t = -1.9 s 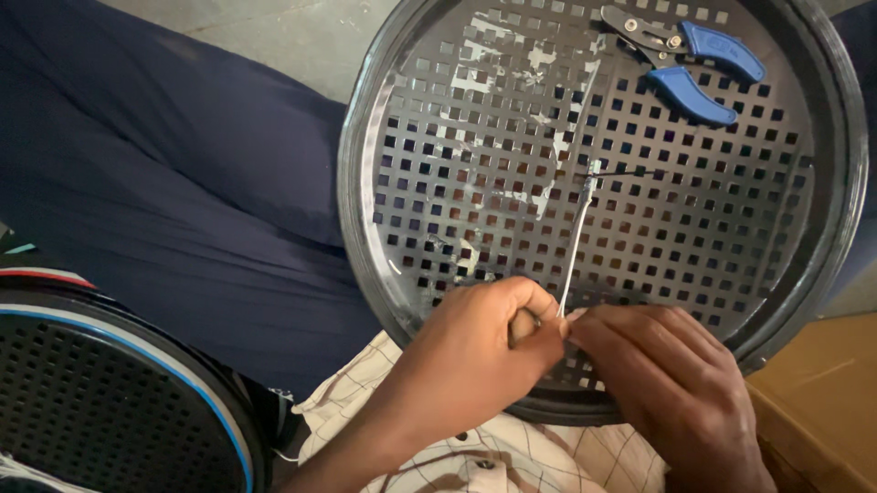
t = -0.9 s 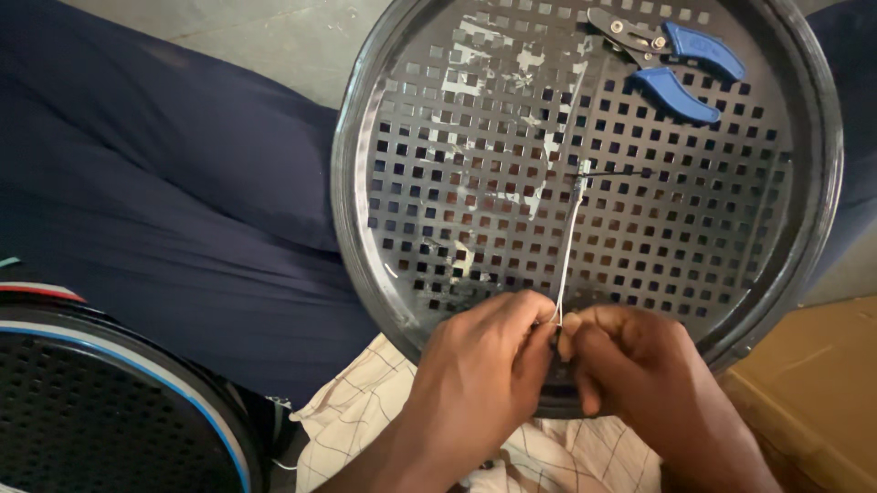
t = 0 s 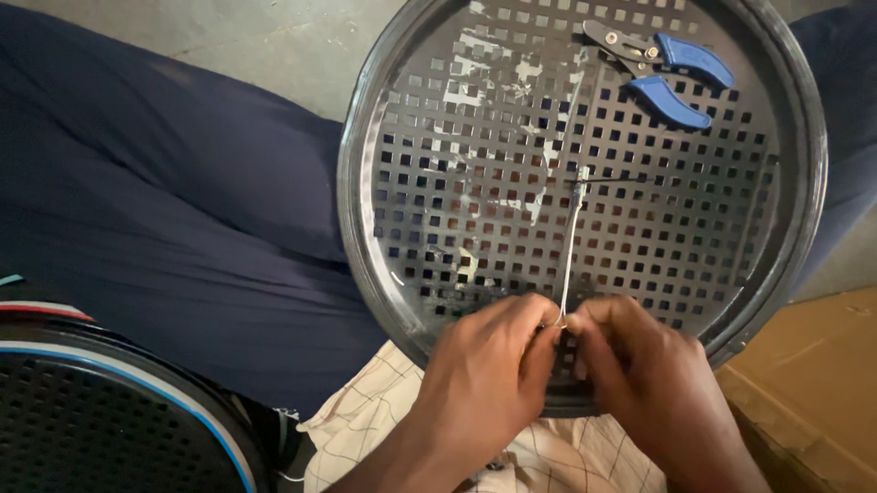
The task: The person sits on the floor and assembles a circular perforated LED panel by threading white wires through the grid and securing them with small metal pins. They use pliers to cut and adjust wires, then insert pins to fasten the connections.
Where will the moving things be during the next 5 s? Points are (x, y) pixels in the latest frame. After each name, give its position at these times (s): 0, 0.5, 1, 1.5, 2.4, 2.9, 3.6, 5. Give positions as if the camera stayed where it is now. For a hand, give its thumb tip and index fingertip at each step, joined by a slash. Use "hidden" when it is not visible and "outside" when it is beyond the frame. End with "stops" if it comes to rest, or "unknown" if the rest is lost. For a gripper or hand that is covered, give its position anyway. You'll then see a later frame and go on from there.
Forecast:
right hand: (583, 330)/(585, 330) (581, 349)/(598, 328) (589, 336)/(597, 349) (585, 345)/(591, 329) (601, 337)/(618, 344) (589, 336)/(606, 337) (589, 351)/(594, 332) (570, 327)/(588, 321)

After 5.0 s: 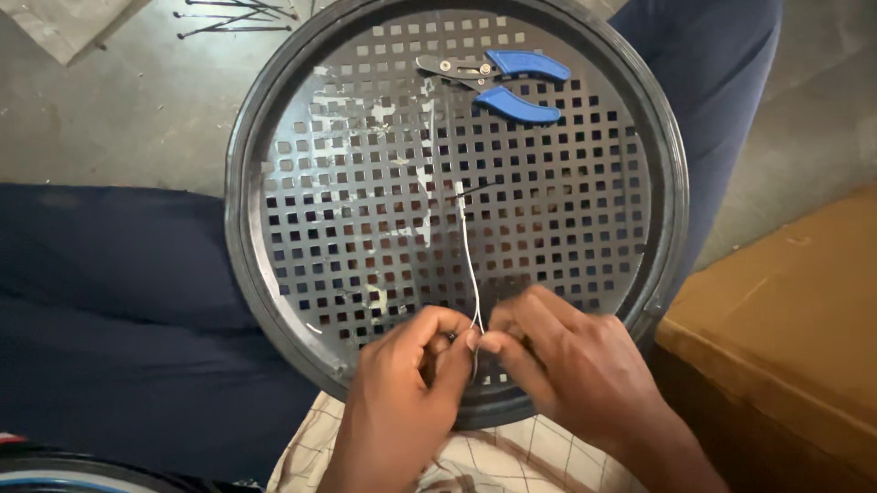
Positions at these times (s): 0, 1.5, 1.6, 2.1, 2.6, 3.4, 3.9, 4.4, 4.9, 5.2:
left hand: (469, 343)/(464, 336) (464, 331)/(462, 339) (465, 334)/(462, 338) (463, 332)/(462, 339) (455, 324)/(461, 332) (472, 333)/(486, 313) (485, 334)/(488, 316) (477, 333)/(495, 317) (486, 326)/(477, 310) (481, 326)/(479, 312)
right hand: (491, 345)/(509, 334) (516, 313)/(533, 316) (564, 279)/(571, 282) (568, 255)/(570, 260) (481, 370)/(486, 340) (504, 356)/(507, 333) (498, 364)/(503, 345) (504, 372)/(506, 353) (512, 360)/(512, 342) (513, 351)/(503, 326)

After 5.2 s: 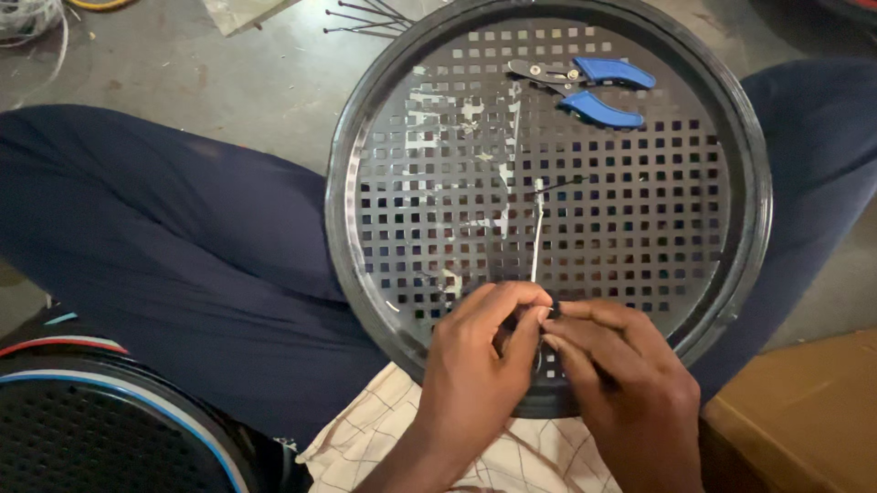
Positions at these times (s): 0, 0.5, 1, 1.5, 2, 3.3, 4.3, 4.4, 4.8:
left hand: (540, 310)/(539, 298) (537, 316)/(543, 302) (545, 337)/(544, 301) (546, 339)/(544, 300) (542, 335)/(538, 298) (541, 323)/(541, 296) (539, 328)/(539, 298) (541, 331)/(540, 296) (539, 323)/(535, 292)
right hand: (564, 345)/(559, 318) (564, 331)/(562, 315) (574, 334)/(563, 316) (572, 324)/(571, 297) (571, 338)/(567, 316) (577, 331)/(578, 336) (572, 346)/(565, 319) (567, 346)/(562, 313) (571, 335)/(580, 335)

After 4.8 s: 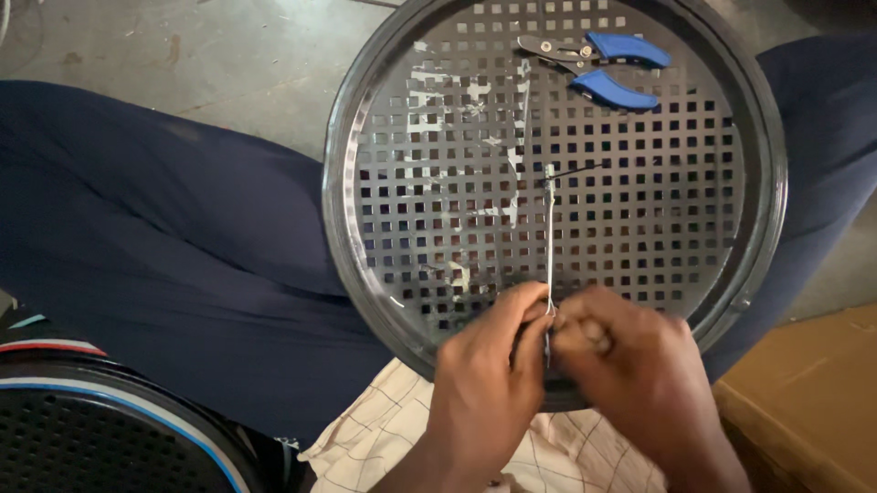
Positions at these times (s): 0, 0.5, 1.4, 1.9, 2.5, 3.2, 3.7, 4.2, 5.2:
left hand: (542, 322)/(539, 291) (541, 324)/(535, 289) (547, 318)/(539, 289) (554, 316)/(534, 278) (550, 311)/(527, 271) (552, 313)/(533, 269) (551, 310)/(531, 269) (555, 312)/(535, 272) (553, 311)/(535, 275)
right hand: (571, 331)/(580, 330) (590, 345)/(578, 305) (587, 318)/(583, 351) (584, 296)/(583, 343) (596, 359)/(585, 314) (591, 344)/(584, 307) (592, 307)/(604, 314) (585, 319)/(589, 309) (572, 339)/(588, 297)

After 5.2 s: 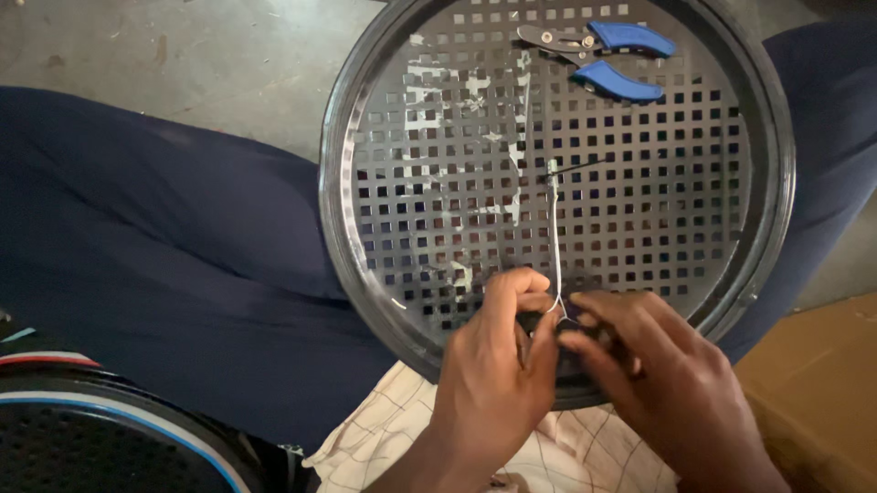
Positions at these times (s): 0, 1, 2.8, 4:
round black perforated panel: (555, 175) (555, 175) (555, 175) (576, 351)
white wire with split end: (556, 248) (565, 249) outside outside
left hand: (554, 317)/(535, 281) (559, 321)/(550, 293) unknown
right hand: (574, 344)/(589, 302) (608, 317)/(601, 308) (600, 276)/(609, 269) (603, 200)/(610, 190)

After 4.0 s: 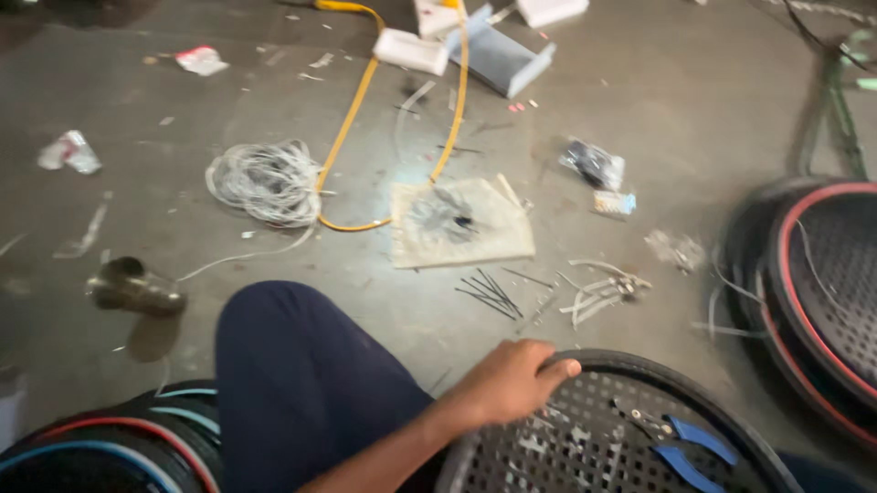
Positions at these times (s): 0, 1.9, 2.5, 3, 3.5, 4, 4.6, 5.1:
round black perforated panel: (617, 472) (538, 431) (548, 422) (547, 426) (529, 383) (537, 374) (551, 348) (551, 348)
blue-handled wire cutters: (666, 438) (666, 438) (666, 438) (666, 438) (666, 438) (666, 438) (666, 438) (578, 273)
short white wire piece: (814, 274) (814, 274) (814, 274) (814, 274) (827, 279) (850, 305) (530, 284) (523, 253)
left hand: (577, 368)/(541, 386) (505, 324)/(503, 320) (519, 282)/(498, 284) (526, 292)/(503, 291) (490, 260)/(471, 253) (497, 248)/(485, 240) (527, 240)/(541, 243) (515, 263)/(513, 253)
right hand: (651, 383)/(656, 380) (548, 429)/(551, 422) (625, 465)/(638, 456) (831, 314)/(874, 299) (836, 325)/(848, 327) (844, 334)/(853, 329) (511, 324)/(507, 324) (580, 284)/(590, 263)

